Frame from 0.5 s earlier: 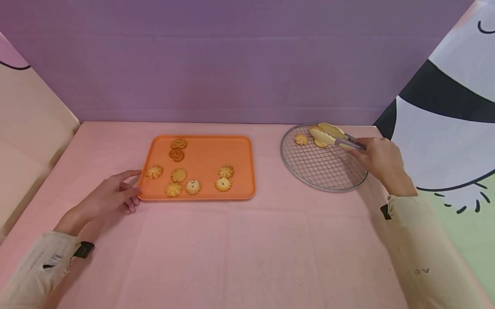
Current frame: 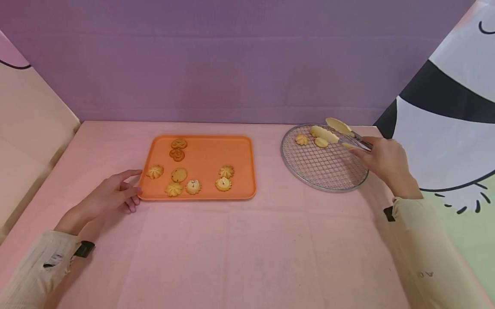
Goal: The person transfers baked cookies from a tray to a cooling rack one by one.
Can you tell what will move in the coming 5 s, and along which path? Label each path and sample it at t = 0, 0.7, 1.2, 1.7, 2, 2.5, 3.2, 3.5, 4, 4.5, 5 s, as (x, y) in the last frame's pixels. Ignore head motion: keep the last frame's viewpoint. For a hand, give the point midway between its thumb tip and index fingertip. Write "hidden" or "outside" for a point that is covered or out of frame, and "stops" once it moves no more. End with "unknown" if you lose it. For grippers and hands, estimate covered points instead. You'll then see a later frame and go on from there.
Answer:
metal tongs with cream tips: (343, 137) (337, 138) (327, 140) (310, 146) (296, 148) (276, 158) (263, 164) (258, 167) (255, 169) stops
right hand: (360, 147) (353, 150) (342, 149) (330, 154) (317, 157) (297, 163) (286, 167) (282, 169) (279, 174) stops

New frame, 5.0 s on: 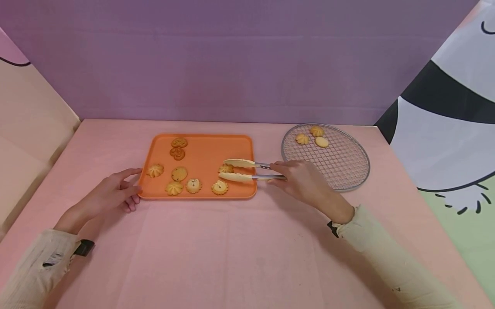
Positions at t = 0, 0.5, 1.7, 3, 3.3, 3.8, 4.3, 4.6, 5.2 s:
metal tongs with cream tips: (254, 171) (259, 168) (288, 163) (331, 151) (337, 147) (348, 145) (358, 147) (361, 149) (362, 150)
golden swirl cookie: (226, 169) (231, 166) (257, 155) (303, 139) (311, 134) (323, 134) (336, 135) (338, 137) (338, 141)
right hand: (278, 174) (283, 172) (310, 169) (352, 162) (358, 158) (366, 155) (376, 157) (379, 159) (380, 161)

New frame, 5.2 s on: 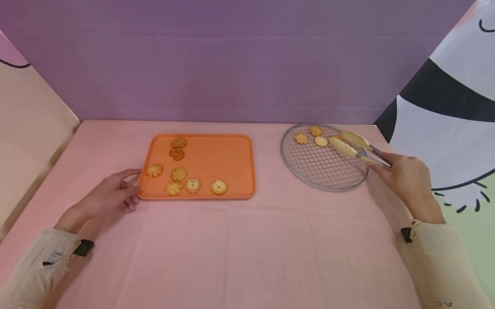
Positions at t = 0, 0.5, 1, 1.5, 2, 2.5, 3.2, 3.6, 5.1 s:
metal tongs with cream tips: (361, 149) (356, 148) (341, 148) (316, 158) (289, 172) (273, 179) (253, 174) (248, 176) (237, 178)
pale cookie with dark specks: (219, 187) (219, 187) (219, 187) (219, 187) (219, 187) (219, 187) (215, 186) (209, 185) (208, 177)
right hand: (379, 160) (372, 161) (359, 162) (338, 169) (312, 180) (297, 185) (277, 178) (271, 178) (263, 184)

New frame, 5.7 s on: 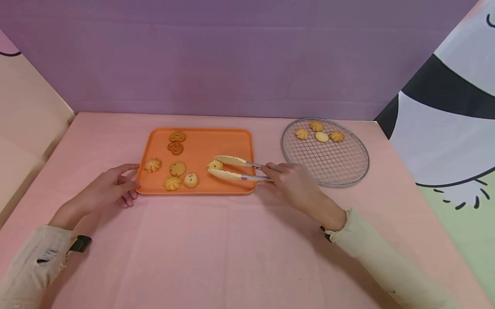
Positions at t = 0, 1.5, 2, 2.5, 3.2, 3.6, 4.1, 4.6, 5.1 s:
metal tongs with cream tips: (244, 171) (297, 158) (318, 151) (323, 152) (323, 154) (325, 155) (319, 153) (309, 154) (294, 157)
pale cookie with dark specks: (215, 166) (267, 146) (289, 138) (294, 140) (295, 145) stops
right hand: (269, 176) (321, 167) (338, 162) (342, 162) (343, 165) (344, 165) (341, 164) (330, 164) (317, 167)

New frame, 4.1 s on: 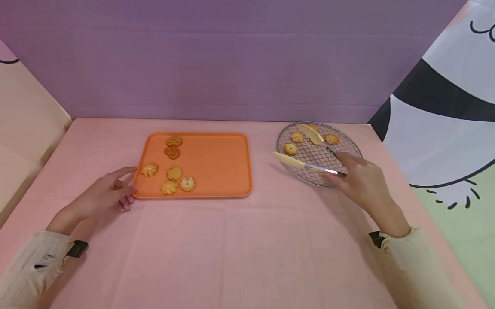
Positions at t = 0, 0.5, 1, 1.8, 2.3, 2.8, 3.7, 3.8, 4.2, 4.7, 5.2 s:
metal tongs with cream tips: (314, 155) (303, 156) (289, 160) (259, 164) (234, 170) (225, 172) (217, 177) (217, 178) (219, 177) (220, 174) (229, 171)
pale cookie with dark specks: (187, 184) (187, 184) (187, 184) (187, 184) (187, 184) (187, 184) (188, 181) (188, 180) (190, 176) (192, 173) (200, 168)
right hand: (335, 166) (324, 166) (312, 169) (285, 170) (261, 173) (249, 175) (242, 179) (242, 179) (244, 179) (246, 177) (255, 175)

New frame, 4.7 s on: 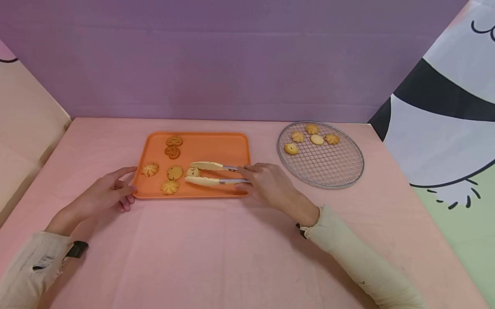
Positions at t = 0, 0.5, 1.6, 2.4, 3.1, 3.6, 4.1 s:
metal tongs with cream tips: (221, 174) (230, 171) (269, 164) (313, 155) (339, 155) (336, 159) (336, 160)
pale cookie with dark specks: (193, 173) (200, 167) (239, 155) (284, 142) (311, 142) (309, 148) (308, 150)
right hand: (247, 177) (256, 175) (293, 172) (334, 164) (358, 164) (356, 168) (355, 169)

